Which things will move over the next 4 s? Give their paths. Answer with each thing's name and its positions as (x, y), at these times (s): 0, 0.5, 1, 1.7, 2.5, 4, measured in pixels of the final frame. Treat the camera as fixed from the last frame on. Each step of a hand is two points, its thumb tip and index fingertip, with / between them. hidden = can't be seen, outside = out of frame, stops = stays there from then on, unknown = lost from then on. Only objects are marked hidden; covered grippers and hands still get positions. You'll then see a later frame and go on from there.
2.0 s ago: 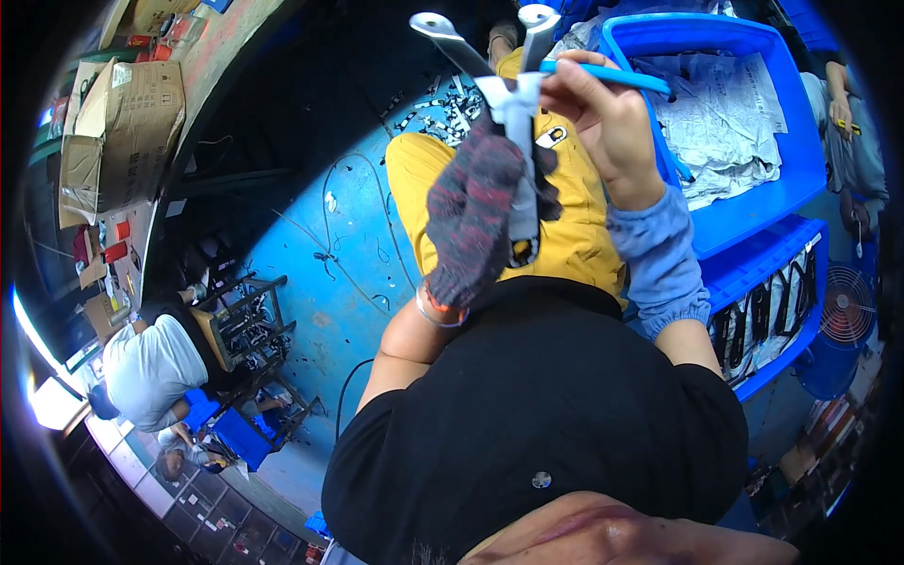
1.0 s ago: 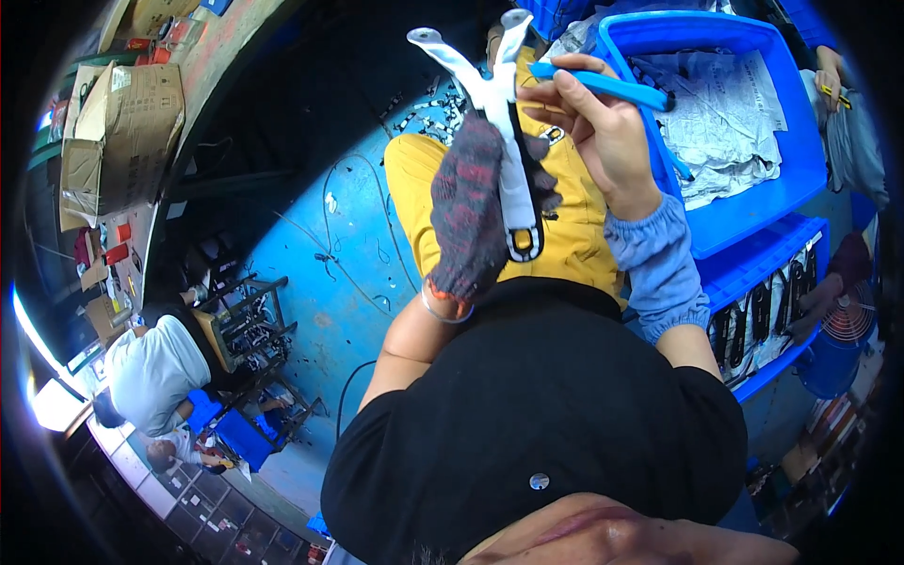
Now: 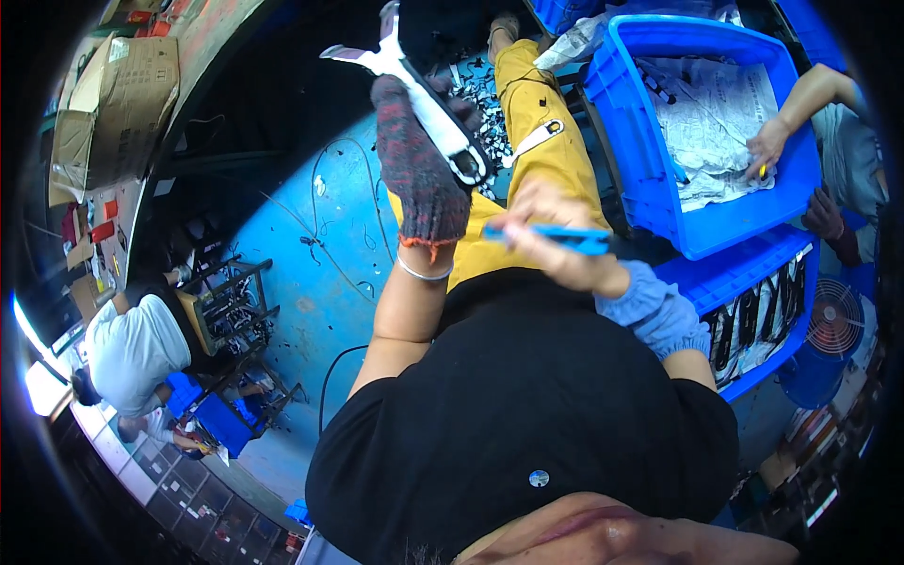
blue utility knife: (551, 237) (629, 164) (627, 162) (598, 158) (536, 268) (679, 132)
forked metal pan handle with black grip: (424, 102) (546, 149) (540, 143) (516, 142) (425, 128) (546, 165)
left hand: (389, 84)/(427, 75) (524, 140)/(554, 143) (533, 178)/(544, 132) (503, 131)/(515, 101) (398, 117)/(429, 92) (535, 137)/(555, 136)
right hand: (519, 223)/(509, 212) (586, 145)/(591, 115) (582, 142)/(587, 113) (555, 127)/(552, 106) (509, 244)/(499, 232) (655, 106)/(670, 93)

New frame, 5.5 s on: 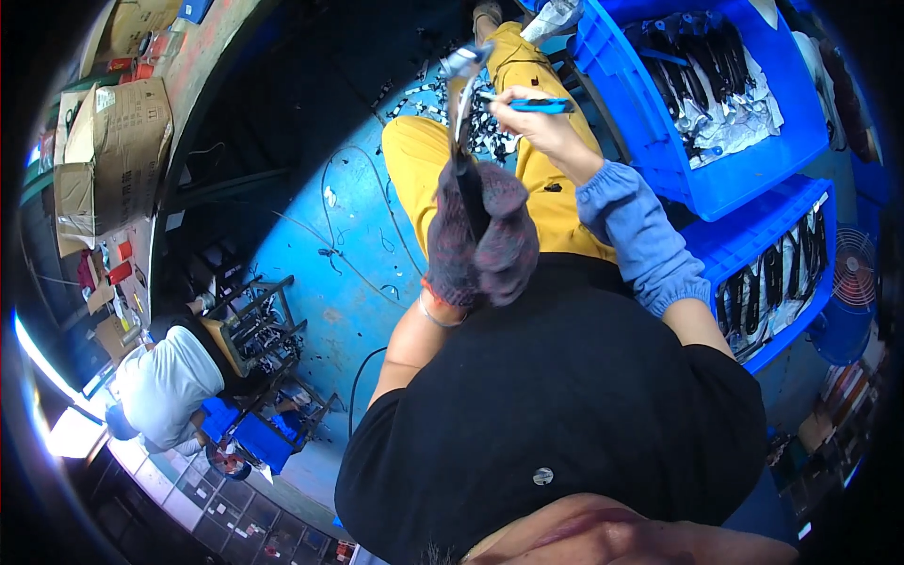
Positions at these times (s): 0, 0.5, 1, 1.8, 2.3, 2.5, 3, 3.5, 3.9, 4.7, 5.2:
blue utility knife: (531, 105) (572, 105) (561, 109) (682, 243) (788, 299) (807, 234) (660, 94) (734, 135) (635, 174) (629, 79) (590, 58)
forked metal pan handle with black grip: (463, 162) (490, 145) (499, 146) (675, 237) (787, 259) (825, 254) hidden hidden hidden hidden hidden
forked metal pan handle with black grip: hidden hidden hidden (675, 86) (675, 86) (675, 86) (649, 80) (709, 71) (529, 84) (541, 96) (465, 107)
left hand: (433, 167)/(505, 192) (467, 142)/(515, 173) (464, 140)/(518, 176) (603, 204)/(610, 181) (620, 147)/(613, 143) (629, 147)/(625, 144) (569, 132)/(570, 130) (630, 123)/(627, 110) (496, 42)/(534, 49) (518, 83)/(562, 87) (491, 119)/(482, 97)
right hand: (491, 107)/(492, 107) (487, 119)/(487, 112) (502, 114)/(504, 113) (685, 228)/(692, 213) (791, 284)/(799, 282) (800, 214)/(803, 206) (656, 102)/(664, 93) (718, 126)/(717, 120) (598, 150)/(598, 132) (601, 69)/(587, 59) (567, 38)/(559, 36)

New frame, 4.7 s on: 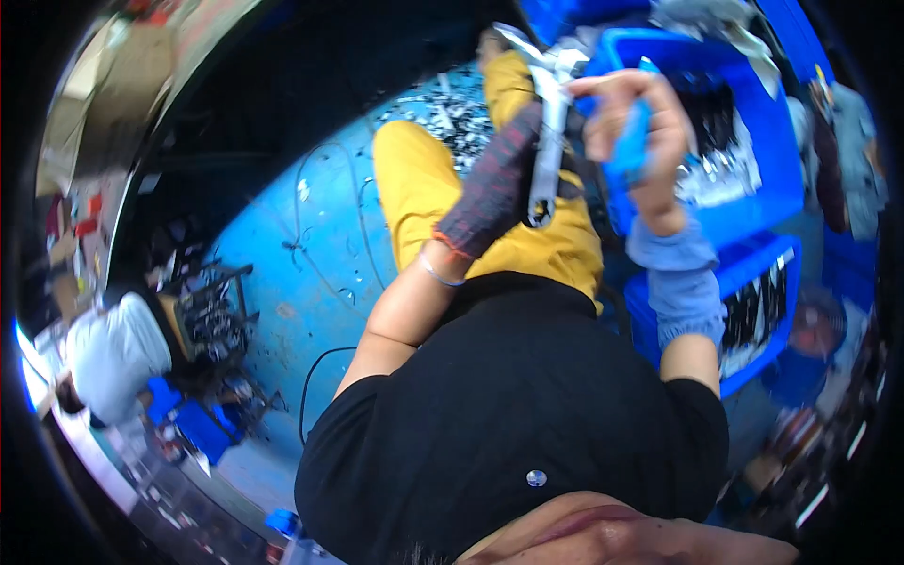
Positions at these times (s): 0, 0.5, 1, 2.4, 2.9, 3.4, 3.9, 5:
blue utility knife: (634, 127) (596, 100) (590, 150) (593, 99) (614, 81) (581, 93) (592, 104) (540, 184)
forked metal pan handle with black grip: (552, 127) (473, 124) (483, 59) (520, 107) (504, 124) (479, 113) (489, 118) (437, 113)
left hand: (533, 112)/(569, 122) (492, 140)/(489, 117) (479, 63)/(500, 50) (544, 151)/(529, 100) (551, 124)/(526, 80) (451, 94)/(498, 98) (463, 109)/(498, 112) (407, 98)/(446, 104)
right hand: (612, 114)/(601, 103) (580, 79)/(571, 74) (549, 133)/(543, 147) (585, 104)/(571, 90) (594, 66)/(568, 64) (537, 94)/(541, 72) (531, 107)/(536, 84) (505, 167)/(491, 153)

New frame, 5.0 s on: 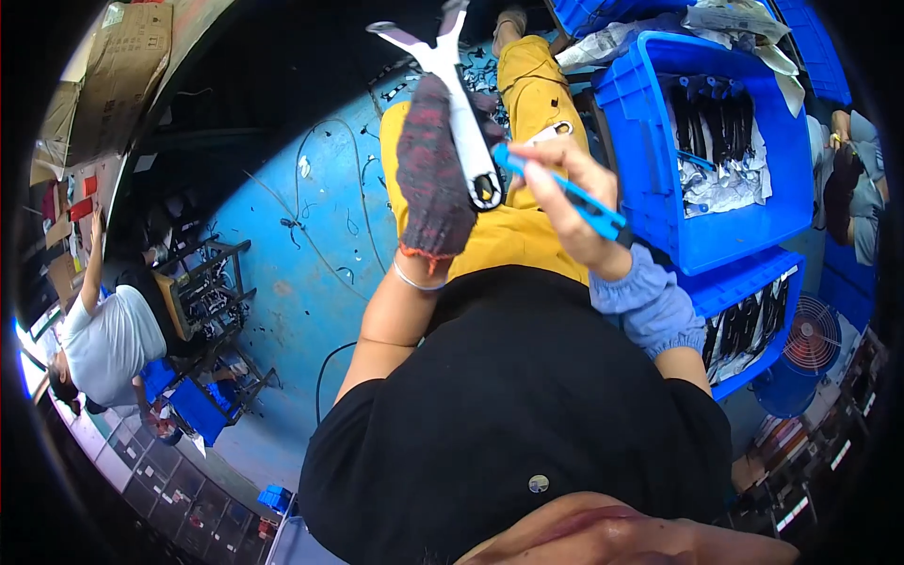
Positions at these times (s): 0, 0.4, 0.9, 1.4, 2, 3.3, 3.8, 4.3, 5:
blue utility knife: (565, 192) (612, 173) (626, 167) (570, 174) (525, 267) (661, 142) (796, 166) (579, 160) (564, 145)
forked metal pan handle with black grip: (459, 106) (526, 133) (540, 144) (474, 83) (436, 128) (534, 169) (504, 185) (505, 147) (496, 140)
left hand: (427, 88)/(468, 95) (503, 109)/(523, 83) (535, 144)/(544, 121) (493, 114)/(459, 65) (399, 97)/(441, 95) (559, 167)/(545, 140) (487, 200)/(516, 205) (503, 174)/(500, 140) (495, 169)/(502, 153)
right hand: (529, 170)/(515, 154) (576, 155)/(575, 121) (588, 143)/(590, 116) (526, 139)/(529, 120) (501, 239)/(495, 222) (622, 123)/(644, 111) (794, 114)/(799, 120) (529, 136)/(535, 127) (517, 119)/(522, 112)

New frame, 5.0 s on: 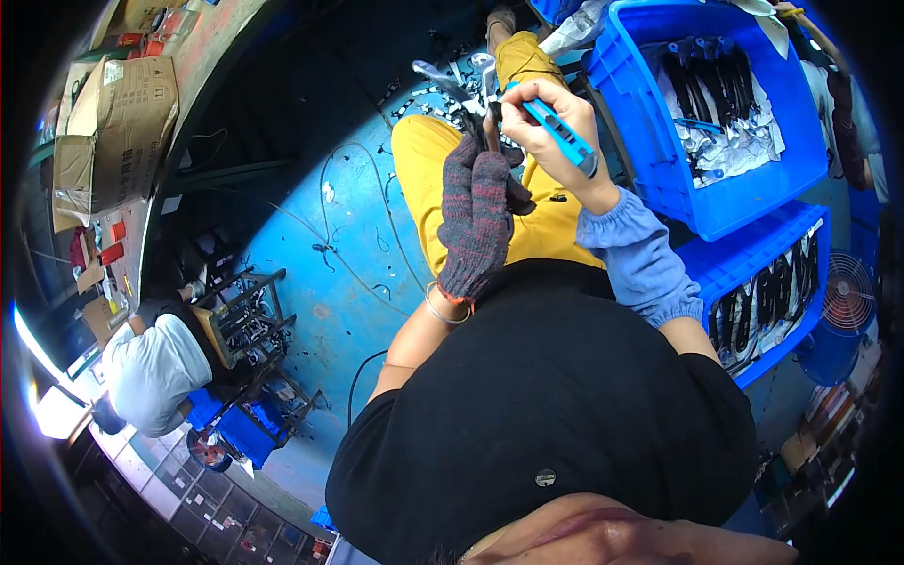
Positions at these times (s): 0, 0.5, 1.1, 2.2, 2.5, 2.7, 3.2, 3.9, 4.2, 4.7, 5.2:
blue utility knife: (554, 127) (539, 117) (589, 127) (562, 128) (522, 100) (529, 107) (524, 165) (560, 178) (545, 86) (662, 198) hidden
forked metal pan handle with black grip: (487, 134) (536, 178) (507, 149) (503, 138) (454, 134) (455, 126) (445, 109) (417, 118) (423, 112) (680, 171) (747, 368)
left hand: (490, 160)/(497, 146) (501, 191)/(548, 184) (480, 144)/(518, 146) (481, 129)/(518, 152) (442, 134)/(484, 132) (426, 119)/(459, 96) (413, 114)/(449, 95) (382, 121)/(411, 93) (385, 125)/(418, 98) (650, 203)/(648, 149) (615, 179)/(613, 154)
right hand: (503, 111)/(508, 103) (488, 108)/(485, 106) (518, 112)/(511, 112) (507, 116)/(503, 119) (492, 94)/(487, 88) (512, 104)/(514, 75) (490, 165)/(480, 152) (515, 181)/(524, 187) (537, 116)/(537, 88) (655, 188)/(669, 170) (751, 386)/(753, 382)

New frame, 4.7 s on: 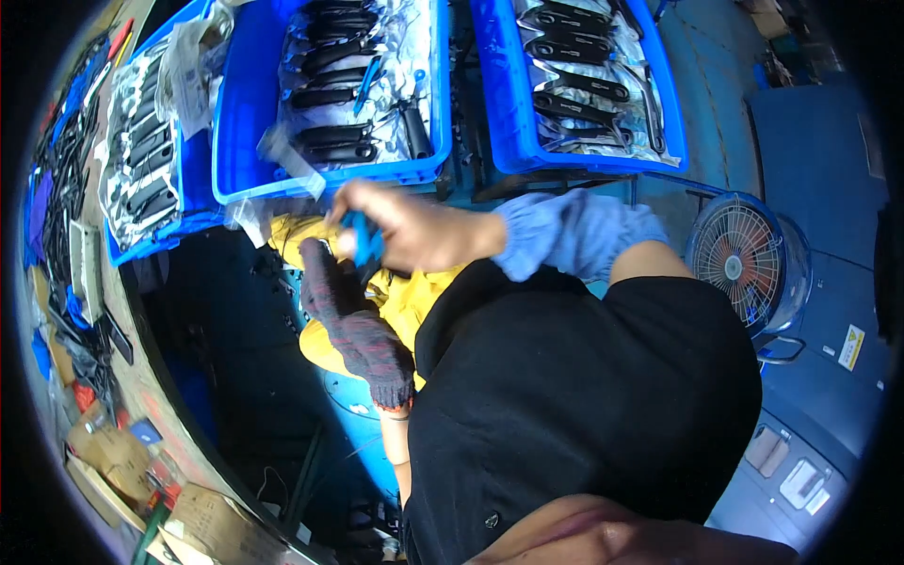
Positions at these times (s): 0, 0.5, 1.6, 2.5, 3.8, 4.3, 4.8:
blue utility knife: (362, 240) hidden (331, 103) (334, 227) (124, 179) (267, 297) (265, 343)
forked metal pan handle with black grip: (339, 212) (653, 93) hidden hidden hidden hidden hidden
forked metal pan handle with black grip: (332, 153) (332, 153) (319, 133) (244, 237) (319, 332) (285, 364) (271, 366)
left hand: (342, 288)/(313, 245) (342, 278)/(337, 247) (353, 289)/(340, 264) (259, 284)/(263, 243) (292, 345)/(309, 305) (272, 375)/(268, 363) (290, 371)/(258, 369)
right hand: (345, 254)/(337, 223) (676, 94)/(672, 91) (315, 154)/(317, 133) (300, 220)/(273, 211) (92, 183)/(92, 198) (259, 325)/(264, 320) (274, 373)/(254, 363)

